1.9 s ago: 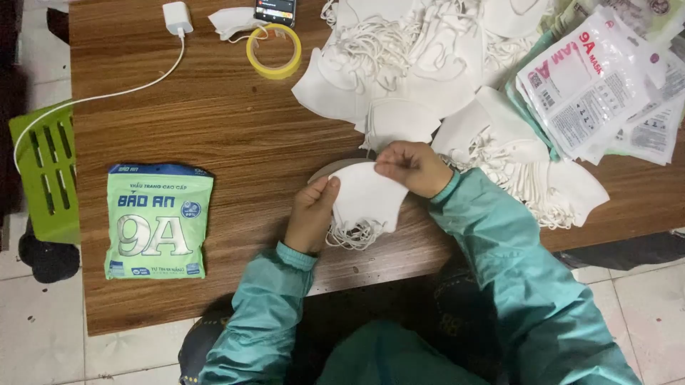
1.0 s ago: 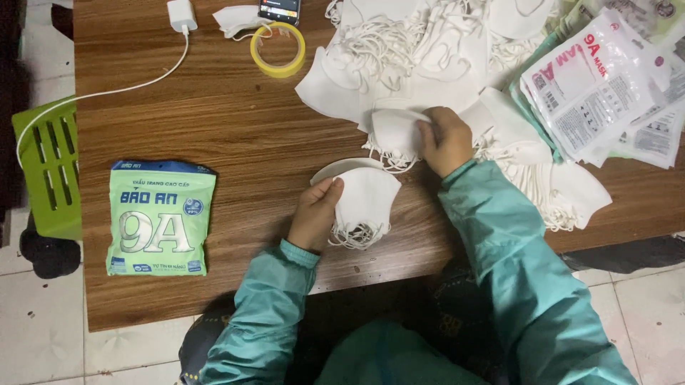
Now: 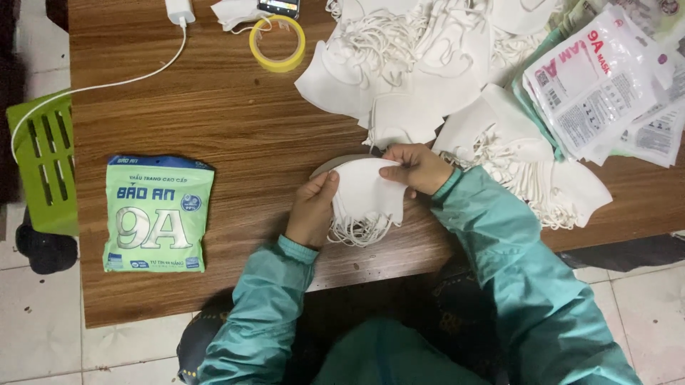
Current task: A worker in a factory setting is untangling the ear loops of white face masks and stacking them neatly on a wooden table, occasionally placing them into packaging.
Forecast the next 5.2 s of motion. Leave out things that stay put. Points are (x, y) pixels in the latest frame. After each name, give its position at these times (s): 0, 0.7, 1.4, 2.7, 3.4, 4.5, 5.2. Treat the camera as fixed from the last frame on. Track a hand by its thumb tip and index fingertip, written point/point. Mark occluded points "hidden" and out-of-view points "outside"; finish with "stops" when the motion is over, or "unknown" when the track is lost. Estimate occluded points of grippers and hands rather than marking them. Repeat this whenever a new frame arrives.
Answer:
white face mask: (405, 118) (405, 118) (404, 132) (364, 189) (378, 187) (368, 195) hidden
white face mask: hidden hidden hidden hidden (397, 120) (397, 120) (386, 157)
left hand: (337, 171)/(348, 170) (346, 176)/(352, 175) (339, 177)/(343, 178) (325, 167)/(339, 170) (329, 167)/(340, 171) (344, 190)/(359, 183) (345, 180)/(354, 180)
right hand: (379, 173)/(380, 171) (412, 136)/(428, 96) (429, 113)/(433, 103) (378, 165)/(383, 157) (393, 159)/(396, 154) (409, 135)/(425, 99) (404, 143)/(404, 142)

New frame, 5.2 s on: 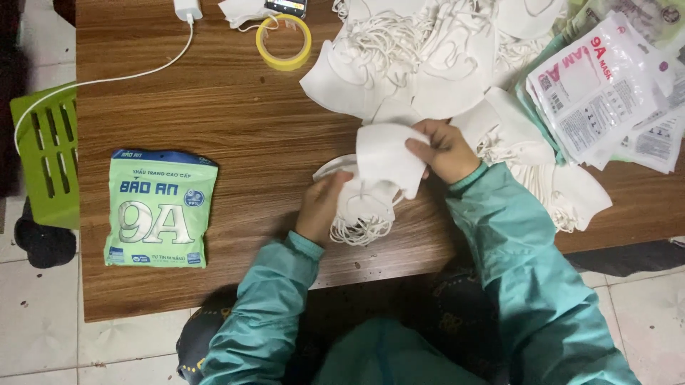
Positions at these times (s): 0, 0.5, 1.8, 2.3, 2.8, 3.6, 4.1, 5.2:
stack of white face masks: (363, 203) (366, 195) (365, 190) (342, 172) (296, 154) (346, 185) (347, 186) (359, 194)
thick bundle of white face masks: (338, 167) (338, 167) (338, 167) (338, 167) (356, 197) (416, 126) stops
white face mask: (390, 156) (368, 191) hidden hidden hidden hidden hidden hidden
white face mask: hidden (401, 125) (374, 186) hidden hidden hidden hidden hidden
white face mask: hidden hidden hidden hidden hidden hidden (422, 120) (372, 192)
left hand: (349, 178)/(358, 178) (348, 180)/(353, 183) (332, 171)/(344, 163) (301, 157)/(313, 151) (257, 149)/(263, 138) (321, 169)/(327, 165) (322, 168)/(330, 166) (333, 172)/(343, 169)
right hand: (408, 143)/(408, 141) (383, 161)/(381, 151) (381, 166)/(384, 163) (373, 158)/(381, 143) (358, 205)/(368, 174) (428, 134)/(442, 104) (435, 128)/(439, 105) (375, 174)/(381, 167)

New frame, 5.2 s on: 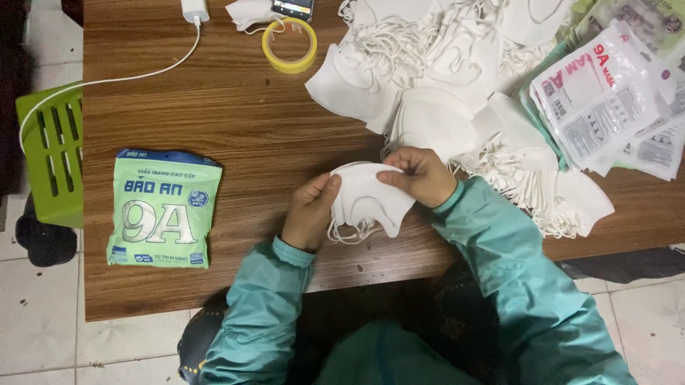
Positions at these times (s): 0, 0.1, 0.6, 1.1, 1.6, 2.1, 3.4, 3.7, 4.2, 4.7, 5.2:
white face mask: hidden hidden hidden (423, 133) (383, 191) (370, 199) hidden hidden hidden hidden hidden
right hand: (378, 177)/(384, 171) (375, 180)/(380, 173) (428, 128)/(442, 108) (441, 126)/(443, 120) (389, 170)/(391, 165) (375, 179)/(378, 173) (440, 133)/(445, 121) (444, 130)/(445, 124) (441, 138)/(449, 117) stops

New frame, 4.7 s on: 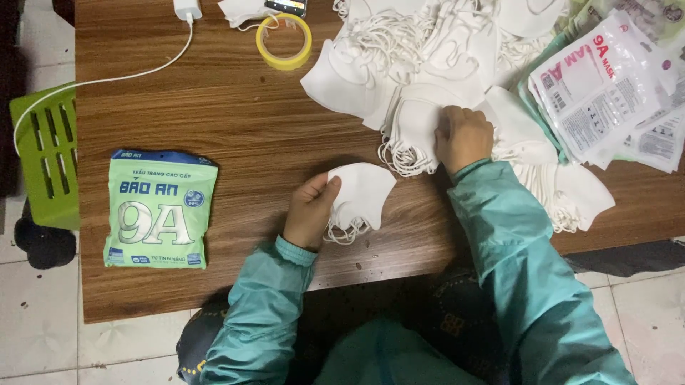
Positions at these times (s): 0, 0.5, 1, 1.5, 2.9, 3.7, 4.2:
stack of white face masks: (359, 194) (360, 194) (355, 191) (363, 192) (361, 190) (354, 192) (346, 187)
white face mask: (421, 126) (422, 127) (409, 177) (366, 189) hidden hidden hidden
white face mask: hidden hidden hidden hidden (419, 125) (401, 135) (402, 144)
left hand: (339, 177)/(344, 173) (340, 179)/(344, 174) (334, 178)/(339, 171) (336, 178)/(341, 171) (339, 179)/(341, 168) (336, 180)/(337, 171) (326, 176)/(329, 166)
right hand: (441, 135)/(446, 114) (441, 135)/(445, 116) (406, 165)/(404, 148) (382, 176)/(375, 171) (429, 145)/(445, 108) (403, 153)/(424, 118) (418, 141)/(422, 129)

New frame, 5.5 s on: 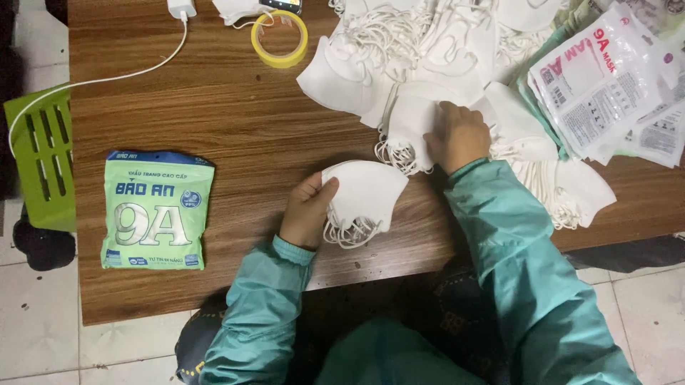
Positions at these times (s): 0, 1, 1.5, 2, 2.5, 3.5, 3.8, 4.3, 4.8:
stack of white face masks: (363, 192) (363, 191) (360, 195) (363, 195) (362, 195) (362, 196) (360, 197) (347, 202) (347, 183)
white face mask: (417, 123) (373, 188) (364, 192) hidden hidden hidden hidden hidden hidden
white face mask: hidden hidden hidden (419, 125) (420, 128) (376, 193) (367, 196) hidden hidden
left hand: (339, 179)/(343, 172) (338, 173)/(344, 166) (335, 173)/(344, 169) (344, 186)/(345, 171) (345, 185)/(346, 172) (346, 178)/(347, 170) (342, 179)/(343, 172) (319, 176)/(312, 161) (294, 162)/(313, 159)
right hand: (430, 139)/(444, 105) (379, 168)/(382, 163) (370, 182)/(376, 173) (430, 137)/(441, 105) (437, 129)/(441, 111) (374, 174)/(376, 166) (369, 175)/(370, 161) (364, 189)/(355, 172) (357, 202)/(359, 186)

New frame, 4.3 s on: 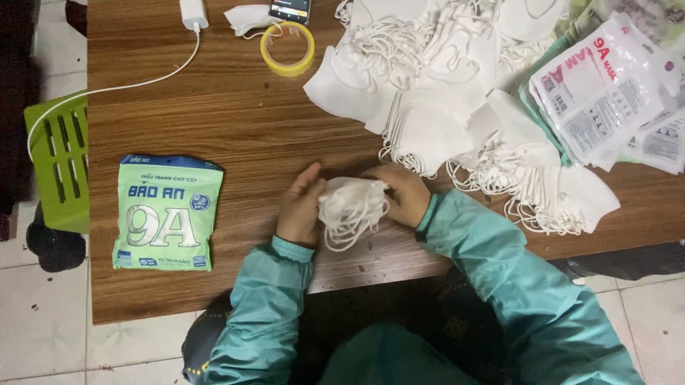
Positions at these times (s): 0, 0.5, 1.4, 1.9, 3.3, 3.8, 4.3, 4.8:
stack of white face masks: (352, 205) (352, 187) (353, 186) (360, 178) (345, 214) (348, 214) stops
left hand: (325, 180)/(318, 166) (301, 166)/(319, 163) (337, 188)/(313, 159) (328, 174)/(299, 152) (319, 172)/(348, 188) (318, 174)/(351, 182) (322, 170)/(355, 174) (327, 169)/(358, 170)
right hand: (368, 193)/(360, 176) (362, 206)/(363, 190) (404, 165)/(386, 149) (368, 188)/(371, 173) (365, 211)/(357, 198) (358, 218)/(351, 199) (360, 209)/(350, 195) (366, 202)/(358, 174)

